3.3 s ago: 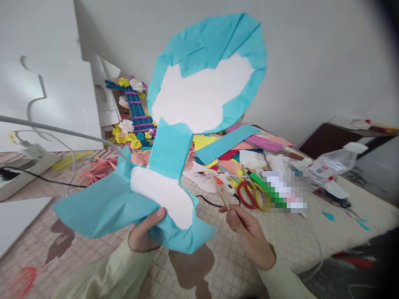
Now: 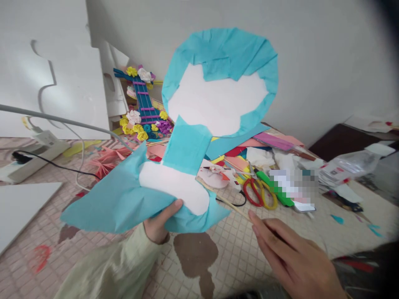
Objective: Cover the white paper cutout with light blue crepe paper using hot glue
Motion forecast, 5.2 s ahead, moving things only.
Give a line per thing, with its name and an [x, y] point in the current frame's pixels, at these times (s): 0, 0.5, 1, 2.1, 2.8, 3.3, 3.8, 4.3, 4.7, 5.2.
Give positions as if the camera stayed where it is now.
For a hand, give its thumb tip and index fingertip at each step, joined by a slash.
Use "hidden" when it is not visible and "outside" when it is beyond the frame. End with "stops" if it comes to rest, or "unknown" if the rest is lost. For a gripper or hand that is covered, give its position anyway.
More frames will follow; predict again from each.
white cutout with light blue crepe paper: [186, 147] [190, 151] [191, 151] hidden [186, 151] [186, 152] [184, 150] [187, 151] [189, 153] [196, 153]
thin wooden stick: [229, 204] [237, 202] [239, 221] [238, 223] [249, 237] [233, 218] [229, 209] [226, 205] [222, 202] [217, 197]
right hand: [263, 240]/[247, 215] [263, 239]/[249, 217] [255, 246]/[242, 223] [250, 248]/[240, 227] [255, 251]/[239, 230] [246, 241]/[237, 224] [227, 216]/[219, 207] [213, 210]/[199, 199] [214, 210]/[198, 193] [220, 216]/[209, 191]

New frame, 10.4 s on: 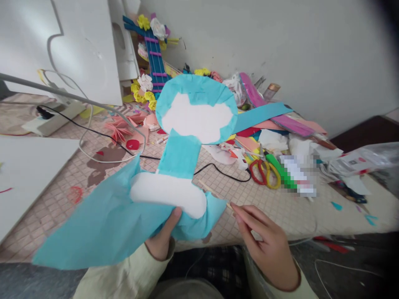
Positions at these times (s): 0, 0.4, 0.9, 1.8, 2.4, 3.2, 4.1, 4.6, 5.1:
white cutout with light blue crepe paper: [179, 155] [178, 155] [175, 155] [174, 157] [164, 157] [186, 163] [171, 173] [161, 177] [163, 198]
thin wooden stick: [219, 198] [224, 208] [223, 206] [219, 209] [266, 210] stops
left hand: [178, 209]/[165, 192] [180, 210]/[173, 192] [179, 208]/[169, 186] [178, 207]/[170, 188] [174, 212]/[183, 207] [182, 214]/[185, 200] outside/[194, 248] [129, 211]/[145, 194] [152, 231]/[160, 220]
right hand: [242, 222]/[230, 204] [239, 229]/[226, 210] [242, 229]/[230, 210] [242, 226]/[231, 216] [230, 231]/[223, 203] [215, 206]/[208, 206] [196, 176]/[195, 182] [195, 197]/[199, 177] [197, 198]/[193, 183]

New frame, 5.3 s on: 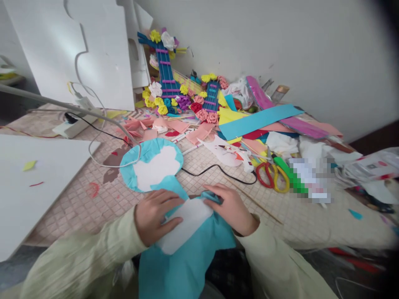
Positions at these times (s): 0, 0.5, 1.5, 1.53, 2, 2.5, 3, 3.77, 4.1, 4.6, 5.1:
white cutout with light blue crepe paper: [171, 195] [179, 201] [160, 183] [160, 182] [166, 188] [168, 192] [171, 194] stops
left hand: [181, 218]/[186, 203] [191, 212]/[195, 184] [169, 155]/[169, 147] [174, 158]/[173, 151] [185, 175]/[181, 172] [186, 176]/[186, 170] [185, 176]/[189, 171] [186, 176]/[191, 171] [186, 176]/[191, 171] [186, 176]/[191, 170] [186, 176]/[191, 166]
right hand: [205, 200]/[201, 187] [220, 209]/[220, 188] [193, 160]/[191, 152] [192, 158]/[191, 150] [219, 190]/[213, 201] [234, 186]/[229, 177] [193, 164]/[187, 158] [195, 164]/[189, 157] [193, 165]/[191, 164] [195, 167]/[191, 169] [196, 171]/[192, 173]

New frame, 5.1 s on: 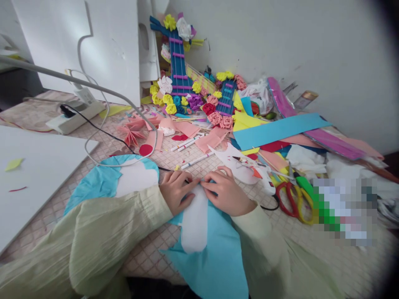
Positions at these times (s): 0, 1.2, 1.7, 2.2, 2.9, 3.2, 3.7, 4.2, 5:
white cutout with light blue crepe paper: [175, 218] [176, 218] [175, 218] [176, 218] [169, 216] [167, 221] [168, 218] [171, 222] [174, 223]
left hand: [194, 194]/[201, 181] [193, 194]/[201, 186] [193, 194]/[201, 186] [194, 194]/[201, 187] [191, 192]/[200, 172] [194, 197]/[202, 169] [193, 197]/[203, 174] [193, 199]/[202, 192] [194, 199]/[200, 196]
right hand: [206, 188]/[201, 190] [208, 182]/[202, 186] [210, 180]/[209, 182] [210, 178]/[211, 178] [215, 187]/[216, 181] [223, 193]/[224, 185] [232, 193]/[236, 186] [210, 191]/[213, 188] [212, 194]/[202, 195]

